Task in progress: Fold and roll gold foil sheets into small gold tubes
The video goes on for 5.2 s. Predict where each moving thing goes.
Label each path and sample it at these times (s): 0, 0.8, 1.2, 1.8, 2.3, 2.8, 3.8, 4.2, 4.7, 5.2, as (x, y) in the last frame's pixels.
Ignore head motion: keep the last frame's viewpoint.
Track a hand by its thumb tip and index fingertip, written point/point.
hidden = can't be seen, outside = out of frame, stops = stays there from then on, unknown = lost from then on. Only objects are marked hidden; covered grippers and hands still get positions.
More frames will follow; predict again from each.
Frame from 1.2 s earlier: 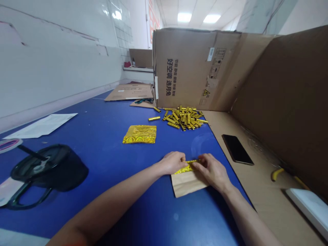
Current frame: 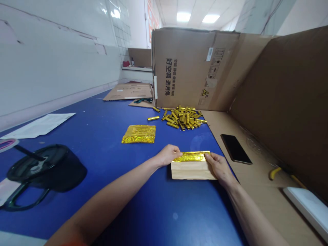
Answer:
gold foil sheet with brown paper backing: (192, 166) (188, 169) (187, 170) (192, 173) (187, 166) (187, 165) (189, 162) (188, 162) (188, 163) (191, 167)
left hand: (183, 154)/(180, 158) (180, 154)/(178, 158) (177, 156)/(179, 155) (188, 175)/(191, 167) (187, 169)/(189, 159) (188, 176)/(185, 159) (184, 159)/(181, 162) (181, 164)/(182, 160) (181, 165)/(182, 160) (188, 172)/(184, 171)
right hand: (204, 154)/(206, 161) (203, 155)/(207, 163) (201, 160)/(203, 166) (203, 160)/(204, 163) (189, 166)/(189, 157) (192, 165)/(192, 159) (198, 163)/(194, 160) (199, 164)/(195, 159) (198, 167)/(194, 158) (204, 163)/(199, 157)

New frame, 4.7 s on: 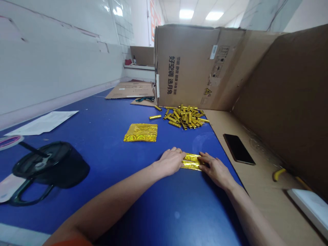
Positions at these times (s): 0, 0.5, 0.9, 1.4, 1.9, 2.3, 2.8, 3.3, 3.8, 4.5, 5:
gold foil sheet with brown paper backing: (190, 162) (193, 166) (193, 167) (198, 174) (198, 175) (198, 175) (198, 176) (198, 176) (199, 176) (203, 181) (203, 180)
left hand: (183, 164)/(184, 159) (190, 171)/(186, 171) (189, 171)/(190, 167) (195, 182)/(194, 179) (192, 180)/(196, 179) (193, 179)/(196, 177) (198, 186)/(199, 177) (200, 192)/(200, 176) (199, 192)/(200, 178) (205, 205)/(204, 195) (207, 193)/(211, 190)
right hand: (200, 166)/(196, 158) (206, 162)/(201, 156) (206, 162)/(201, 156) (206, 161)/(200, 155) (207, 162)/(201, 155) (207, 161)/(201, 155) (207, 162)/(201, 155) (199, 160)/(199, 149) (196, 153)/(202, 144) unknown

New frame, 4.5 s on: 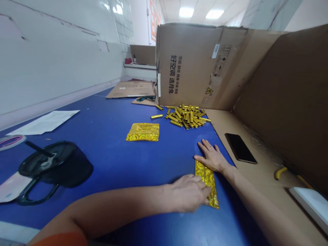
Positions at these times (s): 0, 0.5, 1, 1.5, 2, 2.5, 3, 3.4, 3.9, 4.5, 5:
gold foil sheet with brown paper backing: (206, 180) (206, 179) (206, 177) (206, 177) (206, 180) (206, 178) (206, 177) (206, 179) (201, 171) stops
left hand: (208, 203)/(208, 194) (210, 191)/(214, 189) (210, 196)/(212, 192) (209, 196)/(213, 192) (209, 196)/(214, 192) (207, 195)/(212, 192) (209, 198)/(214, 194) (210, 198)/(214, 196) (208, 195)/(205, 185) (210, 221)/(200, 191) (207, 225)/(196, 190)

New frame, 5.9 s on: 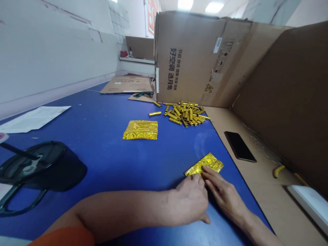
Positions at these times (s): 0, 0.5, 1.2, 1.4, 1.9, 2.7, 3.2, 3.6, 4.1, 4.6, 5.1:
left hand: (210, 223)/(200, 188) (214, 208)/(202, 190) (196, 179)/(207, 182) (196, 180)/(201, 183) (196, 181)/(201, 184) (195, 182)/(200, 184) (195, 183)/(202, 184) (195, 183)/(202, 185) (194, 183)/(200, 186) (195, 182)/(200, 184) (197, 179)/(205, 178)
right hand: (208, 183)/(201, 174) (205, 178)/(200, 164) (203, 176)/(195, 166) (205, 183)/(198, 165) (206, 175)/(201, 158) (205, 155)/(206, 145) (208, 152)/(208, 152) (208, 150)/(209, 153) (206, 151)/(209, 154) (198, 157)/(195, 160) (202, 143)/(199, 144)

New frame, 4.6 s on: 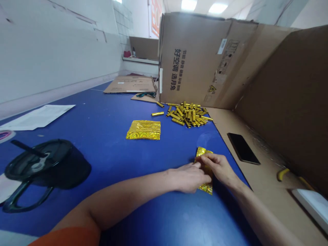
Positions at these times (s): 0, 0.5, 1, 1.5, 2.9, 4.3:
gold foil sheet with brown paper backing: (204, 170) (204, 172) (205, 172) (205, 171) (204, 170) (205, 163)
left hand: (198, 184)/(203, 186) (199, 180)/(207, 180) (199, 179)/(205, 181) (197, 177)/(202, 180) (199, 179)/(207, 181) (206, 180)/(204, 182)
right hand: (201, 158)/(198, 161) (204, 144)/(201, 145) (204, 144)/(201, 145) (203, 145)/(200, 147) (213, 171)/(210, 171) (214, 178)/(209, 181)

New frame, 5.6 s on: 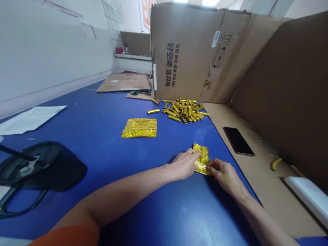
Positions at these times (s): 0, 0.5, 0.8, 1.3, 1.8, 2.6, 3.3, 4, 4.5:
gold foil sheet with brown paper backing: (201, 159) (201, 159) (201, 159) (201, 160) (201, 158) (200, 157) (209, 166) (208, 171) (205, 167)
left hand: (197, 167)/(200, 159) (195, 167)/(198, 165) (193, 167)/(201, 166) (193, 168)/(200, 168) (194, 169)/(200, 168) (208, 212)/(204, 172) (202, 194)/(198, 166) (199, 199)/(199, 168) (198, 209)/(201, 175)
right hand: (209, 167)/(208, 170) (210, 168)/(210, 168) (210, 168)/(209, 167) (209, 166)/(209, 168) (203, 186)/(200, 170) (201, 193)/(200, 171) (193, 199)/(194, 176) (191, 218)/(189, 188) (200, 178)/(193, 165)

